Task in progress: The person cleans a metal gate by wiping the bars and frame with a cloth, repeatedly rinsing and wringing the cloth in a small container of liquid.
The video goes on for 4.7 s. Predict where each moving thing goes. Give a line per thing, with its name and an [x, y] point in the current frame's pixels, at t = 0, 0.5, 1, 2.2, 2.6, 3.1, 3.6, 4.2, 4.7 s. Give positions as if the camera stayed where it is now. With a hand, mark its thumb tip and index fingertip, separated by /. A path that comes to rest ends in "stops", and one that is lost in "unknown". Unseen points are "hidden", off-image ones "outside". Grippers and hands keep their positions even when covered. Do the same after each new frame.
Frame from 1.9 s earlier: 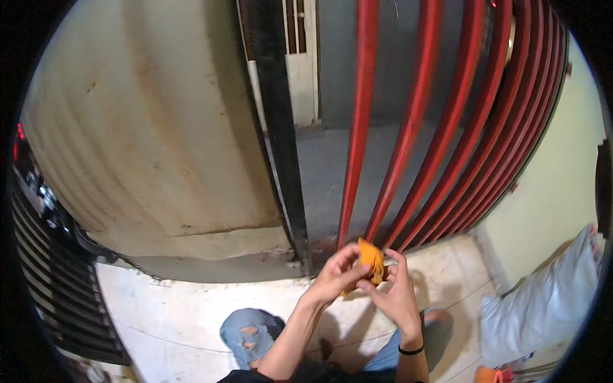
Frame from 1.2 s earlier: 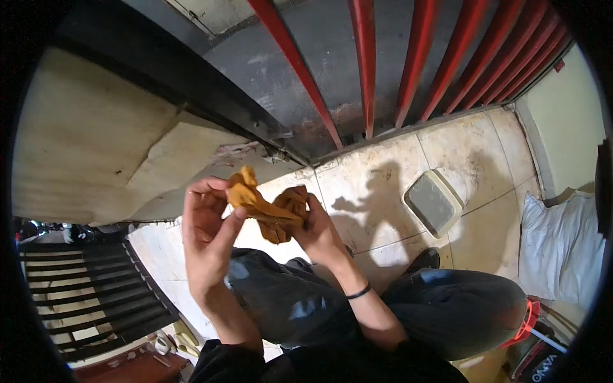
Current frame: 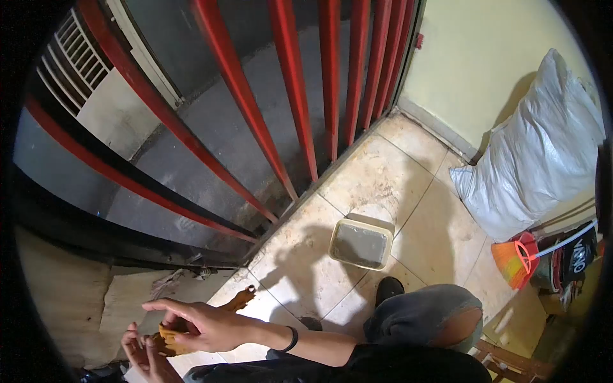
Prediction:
orange cloth: [174, 339] [205, 324] [175, 306] [178, 320] [185, 322] [190, 318] [293, 219] [293, 205] [288, 225]
left hand: [145, 345]/[132, 331] [162, 321]/[172, 304] [125, 326]/[130, 301] [141, 327]/[148, 310] [144, 337]/[160, 307] [177, 324]/[173, 311] [175, 337]/[152, 323] [177, 330]/[155, 315] [187, 331]/[160, 316]
right hand: [177, 341]/[154, 316] [179, 283]/[180, 247] [221, 299]/[213, 300] [186, 319]/[176, 297] [181, 302]/[165, 292] [196, 336]/[178, 294] [291, 226]/[295, 213] [286, 222]/[282, 214] [285, 232]/[290, 222]

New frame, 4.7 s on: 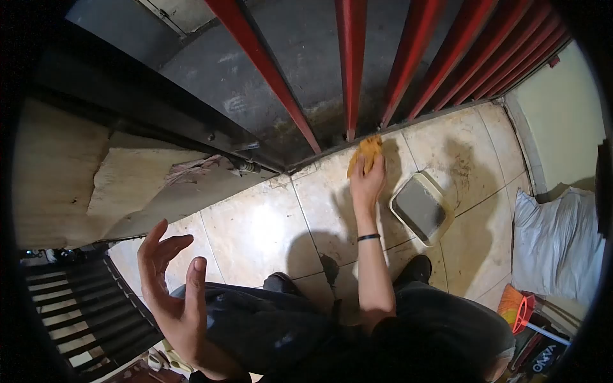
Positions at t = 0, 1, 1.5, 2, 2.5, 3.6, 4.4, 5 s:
orange cloth: [368, 152] [335, 141] [326, 160] [327, 154] [335, 145] [315, 158] [308, 159] [309, 160]
left hand: [200, 259]/[165, 225] [184, 263]/[148, 230] [181, 259]/[147, 226] [189, 265]/[154, 231] [197, 262]/[161, 229] [193, 253]/[156, 220] [152, 278]/[120, 251] [159, 279]/[124, 250]
right hand: [361, 158]/[371, 150] [335, 156]/[335, 141] [327, 174]/[330, 160] [333, 150]/[329, 142] [340, 147]/[343, 137] [315, 163]/[329, 139] [296, 168]/[300, 153] [299, 176]/[304, 155]

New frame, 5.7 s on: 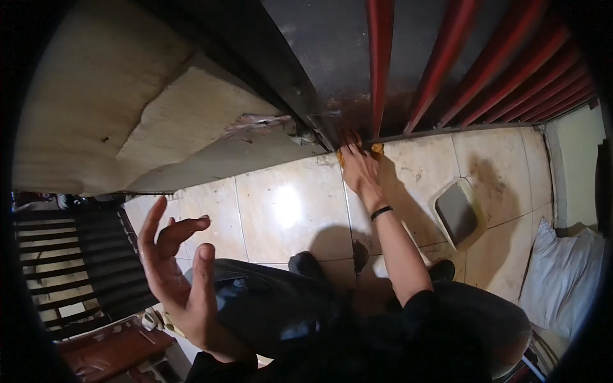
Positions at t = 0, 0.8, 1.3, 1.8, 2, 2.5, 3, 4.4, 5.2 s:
orange cloth: [362, 147] [361, 140] [351, 174] [365, 173] [350, 141] [370, 127] [372, 137] [377, 196] [409, 45]
left hand: [208, 243]/[163, 200] [210, 239]/[160, 199] [169, 241]/[156, 215] [350, 174]/[363, 176] [331, 139]/[340, 133] [368, 125]/[370, 118] [366, 137]/[362, 130] [372, 194]/[370, 184] [305, 225]/[304, 216]
right hand: [347, 151]/[343, 135] [355, 154]/[360, 132] [356, 162]/[356, 151] [369, 184]/[376, 146] [400, 178]/[429, 148] [424, 193]/[439, 176] [422, 185]/[434, 170] [399, 194]/[389, 189] [363, 89]/[365, 87]

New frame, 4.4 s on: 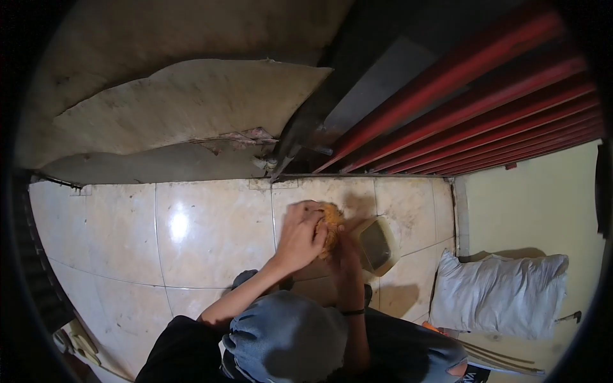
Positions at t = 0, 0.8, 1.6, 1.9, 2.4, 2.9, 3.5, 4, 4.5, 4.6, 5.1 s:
orange cloth: [329, 228] [415, 123] [412, 103] [449, 84] [556, 40] [380, 92] [432, 29] hidden hidden hidden [317, 143]
left hand: [327, 226]/[323, 217] [250, 251]/[247, 241] [173, 241]/[167, 227] [82, 274]/[68, 245] [96, 300]/[50, 254] [88, 268]/[46, 223] [79, 265]/[48, 230] [62, 282]/[36, 253] [66, 255]/[40, 228] [66, 257]/[41, 232] [62, 306]/[38, 266]
right hand: [349, 228]/[335, 222] [360, 139]/[363, 139] [386, 122]/[389, 121] unknown

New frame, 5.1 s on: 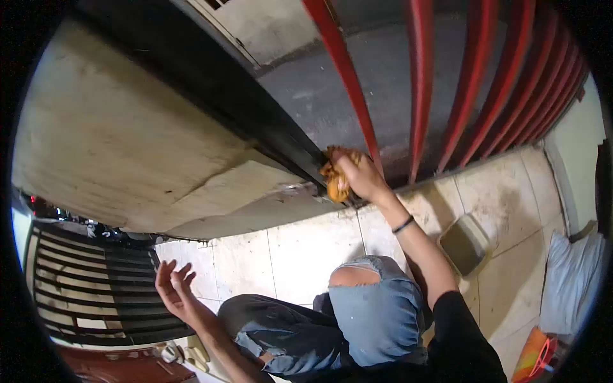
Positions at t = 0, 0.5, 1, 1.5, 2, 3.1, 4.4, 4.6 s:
orange cloth: [337, 175] [331, 182] [338, 183] [344, 185] [349, 186] [356, 208] [359, 250] [356, 231]
left hand: [174, 275]/[165, 262] [179, 275]/[168, 261] [184, 269]/[171, 255] [196, 253]/[182, 240] [196, 252]/[183, 240] [184, 268]/[173, 253] [354, 244]/[365, 238] [330, 244]/[334, 235]
right hand: [337, 157]/[339, 176] [333, 147]/[323, 151] [346, 167]/[338, 170] [342, 160]/[328, 166] [349, 187]/[346, 176] [354, 202]/[354, 207] [350, 261]/[355, 231] [358, 233]/[363, 220]

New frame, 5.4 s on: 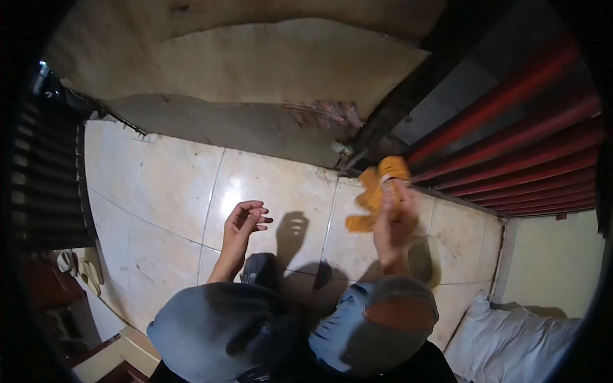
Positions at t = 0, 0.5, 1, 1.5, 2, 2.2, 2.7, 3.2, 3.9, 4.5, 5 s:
orange cloth: [379, 190] [397, 127] [397, 134] [424, 133] [397, 163] [432, 96] [360, 140] [392, 116] [474, 56] [399, 155] [370, 146]
left hand: [258, 211]/[261, 205] [266, 211]/[270, 205] [264, 210]/[269, 202] [189, 182]/[194, 169] [163, 0]/outside [168, 54]/[200, 42] [199, 54]/[247, 44] [167, 65]/[228, 43] [180, 62]/[240, 43] [168, 63]/[237, 32] [160, 66]/[231, 31]
right hand: [385, 195]/[394, 181] [379, 143]/[400, 136] [382, 143]/[408, 142] [427, 157]/[444, 130] [399, 161]/[422, 158] [409, 104]/[457, 106] [355, 156]/[364, 150] [386, 123]/[394, 113] [458, 72]/[467, 52] [414, 137]/[415, 143] [372, 146]/[385, 133]

